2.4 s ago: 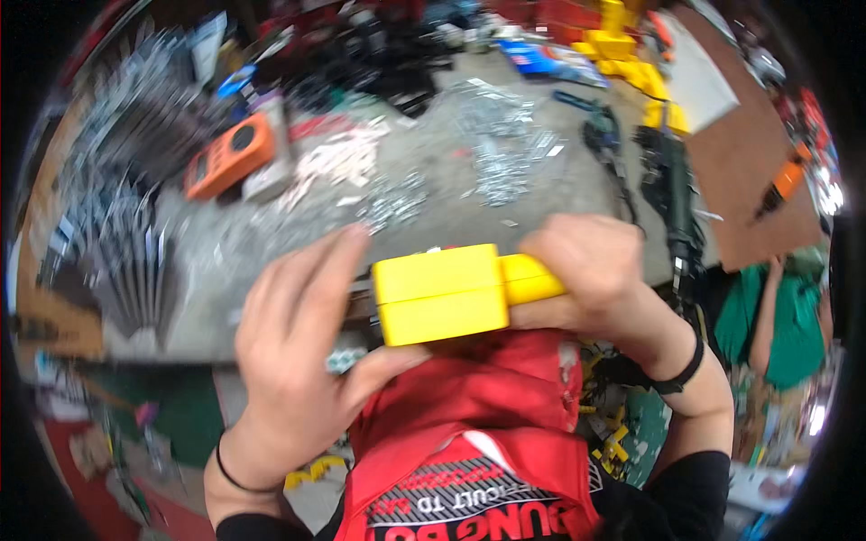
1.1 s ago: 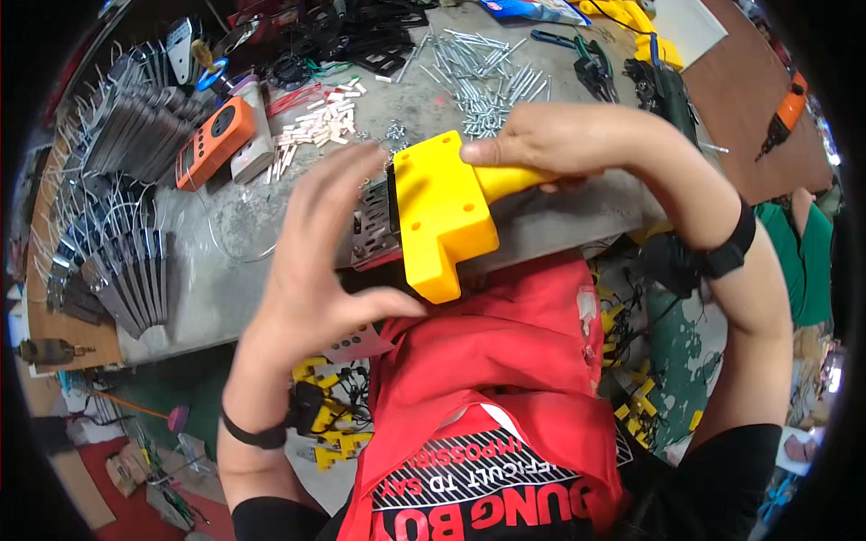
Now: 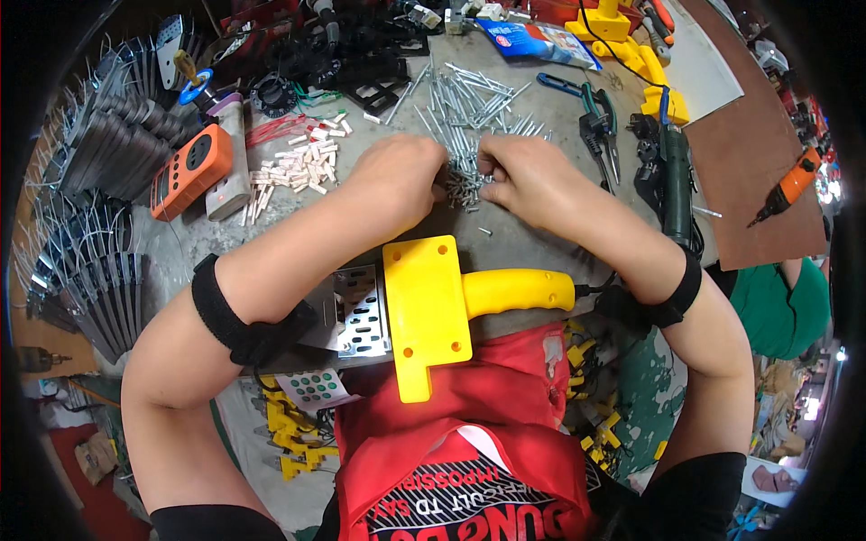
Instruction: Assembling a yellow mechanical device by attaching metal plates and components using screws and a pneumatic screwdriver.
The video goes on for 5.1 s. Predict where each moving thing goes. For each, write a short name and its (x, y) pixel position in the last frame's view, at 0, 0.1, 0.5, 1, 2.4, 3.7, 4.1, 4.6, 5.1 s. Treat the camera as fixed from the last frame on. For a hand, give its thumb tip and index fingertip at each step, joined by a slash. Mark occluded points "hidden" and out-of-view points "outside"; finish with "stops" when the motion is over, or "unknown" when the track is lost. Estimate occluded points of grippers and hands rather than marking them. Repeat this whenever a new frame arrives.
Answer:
left hand: (430, 195)/(428, 173) (427, 199)/(427, 175) (398, 243)/(402, 227) (397, 267)/(397, 246) (439, 171)/(447, 154) (389, 361)/(384, 340) (351, 318)/(353, 300) (341, 310)/(352, 291) (317, 309)/(330, 291)
right hand: (484, 192)/(492, 167) (491, 191)/(491, 173) (503, 176)/(506, 166) (488, 239)/(480, 232) (569, 277)/(561, 266) (523, 246)/(507, 234) (524, 232)/(529, 218) (548, 320)/(565, 281) (518, 155)/(534, 140)

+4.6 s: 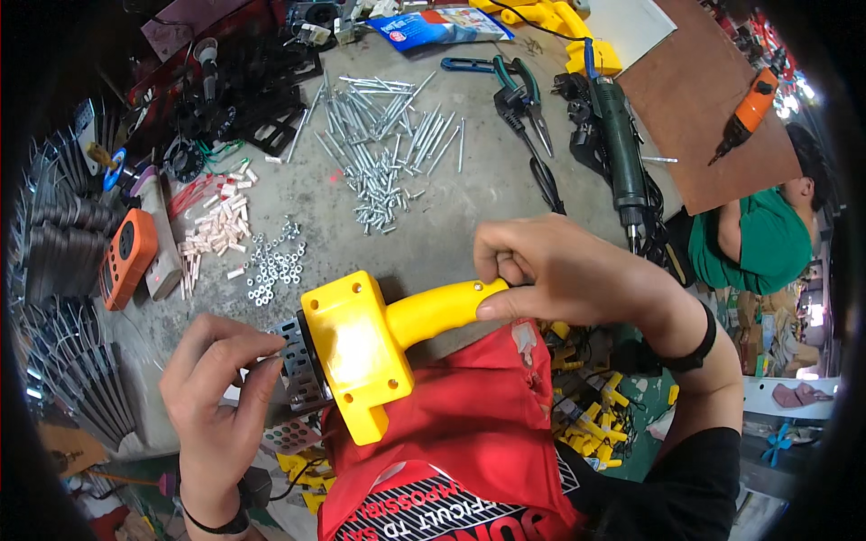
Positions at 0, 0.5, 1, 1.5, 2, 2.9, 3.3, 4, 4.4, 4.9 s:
yellow device with metal plate: (357, 341) (357, 341) (357, 341) (357, 341) (368, 341) (382, 307) (349, 352) (374, 350) (372, 329) (373, 328)
long silver bolt: hidden hidden hidden hidden (436, 355) hidden hidden (401, 306) (392, 271) (394, 265)
left hand: (270, 363)/(270, 346) (253, 364)/(256, 346) (266, 315)/(271, 303) (327, 271)/(337, 186) (355, 269)/(393, 228) (357, 284)/(378, 260) (331, 294)/(339, 290) (367, 393)/(316, 303) (358, 401)/(303, 273) (351, 379)/(306, 279)
right hand: (491, 322)/(503, 274) (433, 145)/(449, 124) (406, 129)/(408, 91) (519, 290)/(518, 274) (455, 356)/(462, 343) (389, 372)/(389, 348) (385, 404)/(372, 380) (435, 346)/(413, 304) (410, 311)/(400, 260) (406, 312)/(399, 261)

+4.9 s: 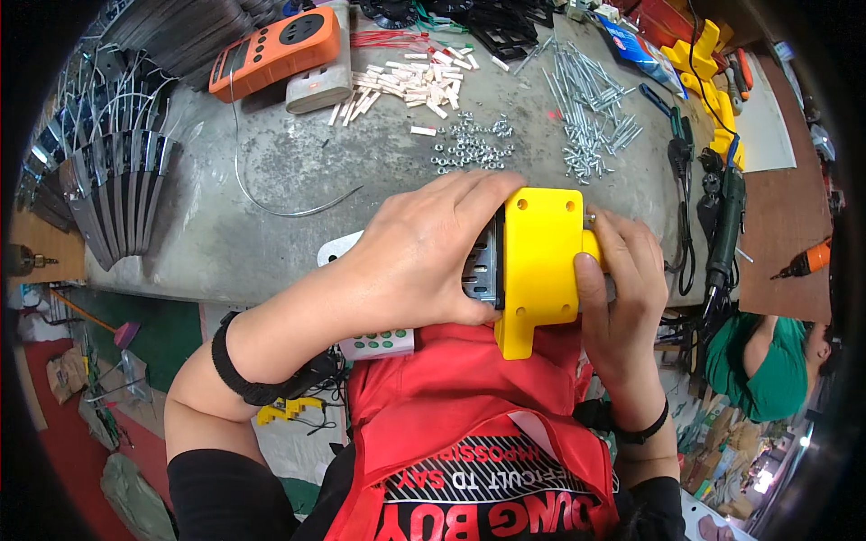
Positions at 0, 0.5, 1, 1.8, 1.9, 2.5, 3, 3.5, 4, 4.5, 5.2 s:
yellow device with metal plate: (540, 260) (533, 269) (522, 274) (527, 251) (543, 238) (552, 240) (544, 247) (544, 245) (540, 252) (544, 246) (557, 250)
dark green power screwdriver: (727, 227) (727, 227) (727, 227) (717, 212) (732, 223) (746, 293) (745, 276) (748, 293) (745, 297) (749, 272) (739, 225)
long silver bolt: (590, 216) (583, 229) (571, 237) (575, 218) (575, 215) (578, 202) (589, 209) (581, 211) (585, 216) (583, 210) hidden
left hand: (490, 299)/(526, 183) (509, 242)/(490, 194) (507, 265)/(487, 229) (490, 261)/(487, 177) (508, 239)/(499, 161) (531, 244)/(516, 166) (541, 266)/(519, 182) (543, 255)/(511, 181) (539, 280)/(516, 184) (531, 269)/(522, 175) (542, 262)/(530, 190)
right hand: (577, 260)/(595, 216) (575, 273)/(592, 225) (558, 287)/(588, 233) (706, 233)/(737, 218) (725, 237)/(749, 223) (807, 324)/(794, 231) (783, 317)/(757, 219) (796, 364)/(795, 235) (773, 379)/(778, 277) (790, 361)/(795, 232) unknown

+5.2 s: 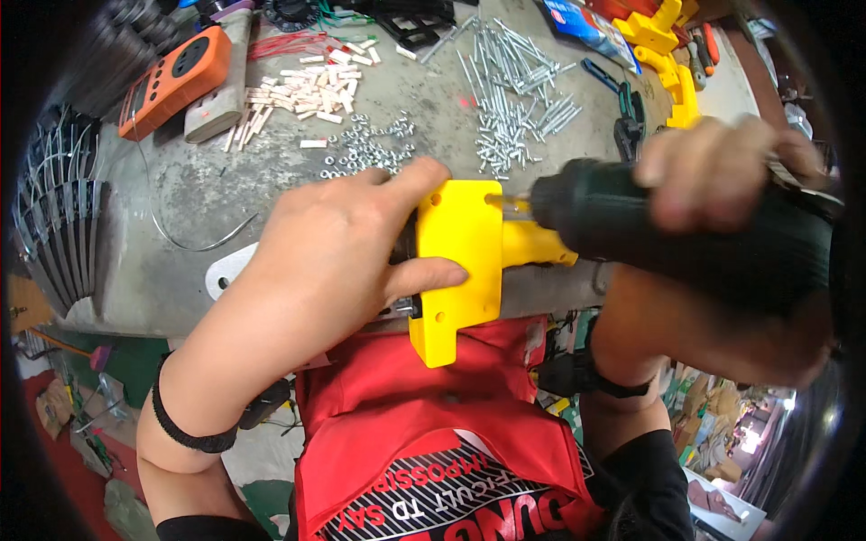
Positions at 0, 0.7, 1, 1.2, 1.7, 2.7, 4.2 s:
yellow device with metal plate: (459, 257) (470, 247) (480, 251) (477, 249) (483, 234) (484, 230) (461, 242)
dark green power screwdriver: (683, 227) (654, 253) (615, 216) (608, 225) (717, 297) (658, 383) (730, 253)
left hand: (444, 270)/(426, 192) (453, 263)/(419, 188) (457, 264)/(428, 186) (459, 259)/(430, 184) (470, 249)/(428, 170) (465, 250)/(426, 174) (440, 254)/(539, 166)

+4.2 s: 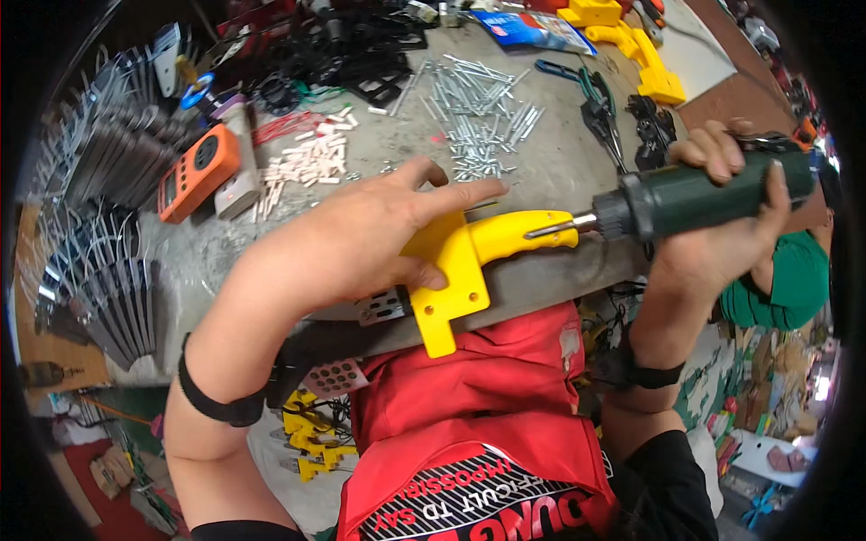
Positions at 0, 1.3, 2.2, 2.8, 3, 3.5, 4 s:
yellow device with metal plate: (447, 268) (409, 287) (480, 253) stops
dark green power screwdriver: (697, 193) (602, 186) (617, 191) (600, 190) (601, 188) (596, 182) (587, 179)
left hand: (427, 282)/(486, 185) (398, 336)/(360, 242) (320, 244)/(321, 225) (335, 263)/(337, 244) (359, 280)/(356, 265) (350, 251)/(342, 242) (357, 255)/(346, 247)
right hand: (778, 177)/(742, 128) (655, 155)/(631, 157) (669, 151)/(640, 143) (621, 160)/(599, 156) (616, 156)/(592, 152) (610, 149)/(586, 146) (602, 146)/(579, 152)

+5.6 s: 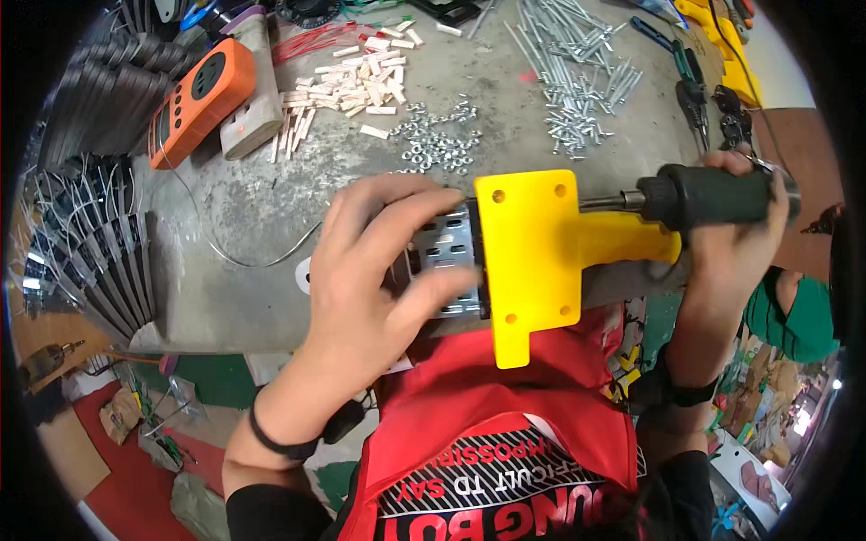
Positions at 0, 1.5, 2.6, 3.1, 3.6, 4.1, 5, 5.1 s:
yellow device with metal plate: (528, 252) (534, 245) (600, 260) (600, 260) (600, 260) (521, 241) stops
dark green power screwdriver: (710, 195) (707, 247) (700, 242) (693, 231) (689, 237) (692, 243) (694, 255) (699, 262)
left hand: (462, 286)/(437, 208) (455, 308)/(454, 293) (432, 296)/(424, 283) (425, 287)/(418, 282) (414, 291)/(407, 277) (434, 285)/(434, 277) (442, 301)/(441, 291) (444, 305)/(448, 297)
right hand: (769, 174)/(747, 155) (769, 244)/(748, 202) (725, 225)/(697, 197) (720, 212)/(694, 192) (717, 219)/(692, 202) (765, 231)/(742, 205) (765, 245)/(744, 214) (768, 252)/(747, 224)

